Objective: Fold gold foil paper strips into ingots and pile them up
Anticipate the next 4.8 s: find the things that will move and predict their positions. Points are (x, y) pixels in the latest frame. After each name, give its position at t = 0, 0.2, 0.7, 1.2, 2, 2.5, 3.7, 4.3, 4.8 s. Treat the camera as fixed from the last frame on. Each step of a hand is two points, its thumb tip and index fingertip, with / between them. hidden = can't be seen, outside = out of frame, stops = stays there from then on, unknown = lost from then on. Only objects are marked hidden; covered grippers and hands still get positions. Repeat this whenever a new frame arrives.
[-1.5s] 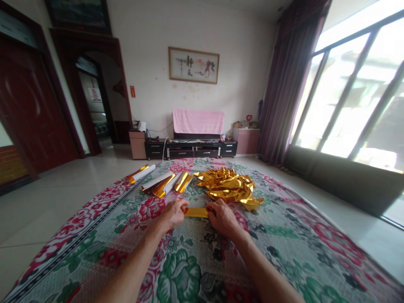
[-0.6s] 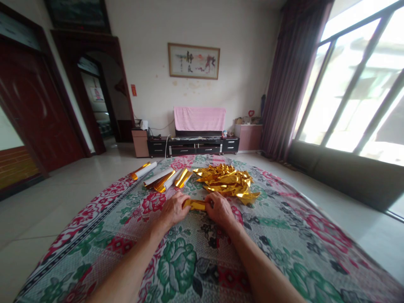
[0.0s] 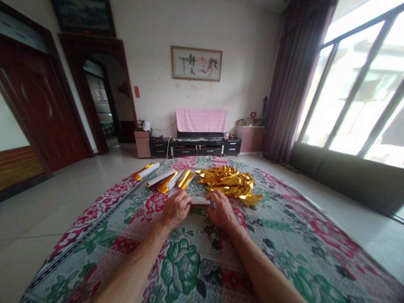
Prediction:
left hand: (188, 203)/(190, 204) (187, 203)/(190, 204) (189, 202)/(192, 201) (191, 204)/(193, 206) (190, 211)/(191, 212) (190, 205)/(189, 210) (185, 206)/(189, 209) (183, 206)/(187, 207) (182, 206)/(186, 207)
right hand: (211, 206)/(207, 202) (210, 206)/(206, 202) (207, 203)/(204, 202) (208, 205)/(204, 204) (203, 210)/(200, 213) (204, 203)/(204, 209) stops

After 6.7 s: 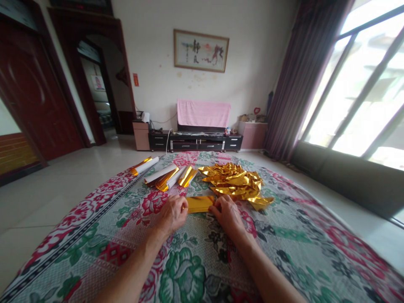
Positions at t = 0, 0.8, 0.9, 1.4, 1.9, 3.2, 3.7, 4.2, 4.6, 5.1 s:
left hand: (184, 207)/(186, 208) (183, 209)/(185, 205) (184, 209)/(184, 205) (181, 209)/(182, 211) (180, 209)/(183, 209) (196, 208)/(187, 210) (196, 208)/(187, 209) (196, 208)/(188, 209) (195, 209)/(187, 210) (192, 211)/(190, 193)
right hand: (214, 206)/(216, 209) (214, 206)/(215, 209) (214, 206)/(215, 209) (213, 205)/(211, 207) (212, 206)/(208, 210) (208, 207)/(207, 210) (205, 209)/(209, 209) (211, 211)/(211, 206) (210, 205)/(206, 196) (204, 212)/(203, 198)

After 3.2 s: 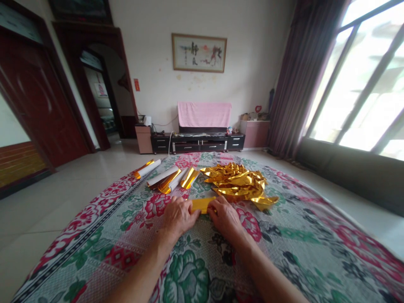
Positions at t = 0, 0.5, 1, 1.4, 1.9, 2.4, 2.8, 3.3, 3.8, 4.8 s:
gold foil paper sheet with white back: (201, 205) (202, 205) (203, 205) (201, 207) (198, 207) (200, 209) (204, 204) (201, 208) (200, 206) (204, 198)
left hand: (198, 209)/(190, 212) (198, 209)/(190, 211) (198, 209)/(190, 211) (197, 211)/(189, 211) (194, 213)/(193, 195) (197, 212)/(197, 188) (197, 195)/(197, 192) (197, 194)/(197, 196) (194, 193)/(193, 195) (201, 207)/(203, 205)
right hand: (211, 208)/(210, 211) (208, 211)/(212, 211) (214, 212)/(214, 207) (212, 206)/(208, 197) (207, 214)/(205, 199) (205, 218)/(207, 221) (203, 208)/(201, 210) (197, 216)/(196, 215) (200, 224)/(199, 219) (201, 213)/(199, 212)

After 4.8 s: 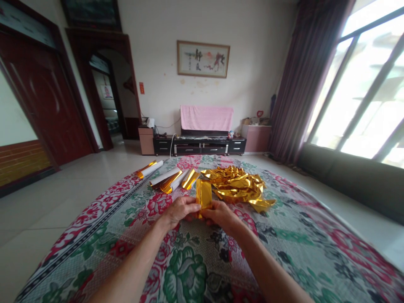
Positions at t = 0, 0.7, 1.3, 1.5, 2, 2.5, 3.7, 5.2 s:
gold foil paper sheet with white back: (204, 198) (205, 196) (205, 197) (205, 197) (204, 197) (201, 199) (198, 205) (202, 212)
left hand: (201, 206)/(203, 205) (202, 207)/(203, 202) (202, 207)/(203, 201) (202, 207)/(203, 201) (202, 205)/(203, 202) (200, 202)/(199, 205) (193, 192)/(191, 194) (190, 205)/(186, 205)
right hand: (200, 212)/(199, 211) (199, 209)/(199, 207) (200, 209)/(199, 206) (199, 209)/(199, 205) (198, 212)/(198, 207) (198, 217)/(198, 212) (198, 226)/(198, 220) (212, 219)/(211, 213)

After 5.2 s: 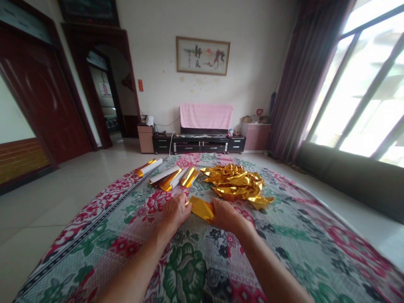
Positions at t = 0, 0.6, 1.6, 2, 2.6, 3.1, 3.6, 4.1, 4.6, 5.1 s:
left hand: (189, 202)/(186, 203) (190, 202)/(193, 204) (191, 202)/(193, 204) (191, 203)/(193, 204) (194, 206)/(192, 204) (194, 209)/(192, 205) (185, 202)/(191, 196) (189, 199)/(191, 197) (188, 200)/(192, 200) (188, 194)/(190, 202)
right hand: (211, 216)/(211, 210) (212, 220)/(206, 223) (218, 232)/(204, 227) (226, 232)/(212, 229) (209, 225)/(203, 226) (211, 227)/(204, 227) (211, 222)/(204, 226) (210, 223)/(203, 225) (215, 214)/(215, 200) (205, 229)/(202, 221)

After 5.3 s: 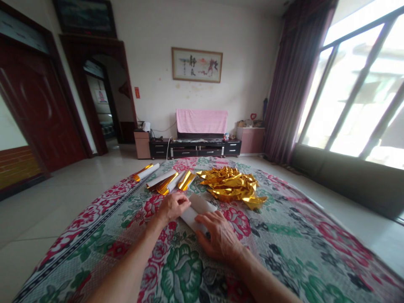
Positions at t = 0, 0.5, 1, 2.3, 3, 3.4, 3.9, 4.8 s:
gold foil paper sheet with white back: (198, 212) (202, 215) (205, 218) (200, 217) (201, 211) (204, 214) stops
left hand: (189, 203)/(189, 205) (194, 212)/(198, 212) (198, 214)/(205, 214) (195, 207)/(199, 207) (200, 208)/(202, 210) (202, 215)/(204, 215) (202, 218)/(204, 210) (200, 219)/(204, 217)
right hand: (199, 232)/(196, 223) (214, 215)/(213, 202) (218, 215)/(214, 202) (209, 233)/(202, 224) (203, 226)/(202, 227) (210, 211)/(203, 210) (207, 215)/(203, 214) (205, 217)/(203, 212)

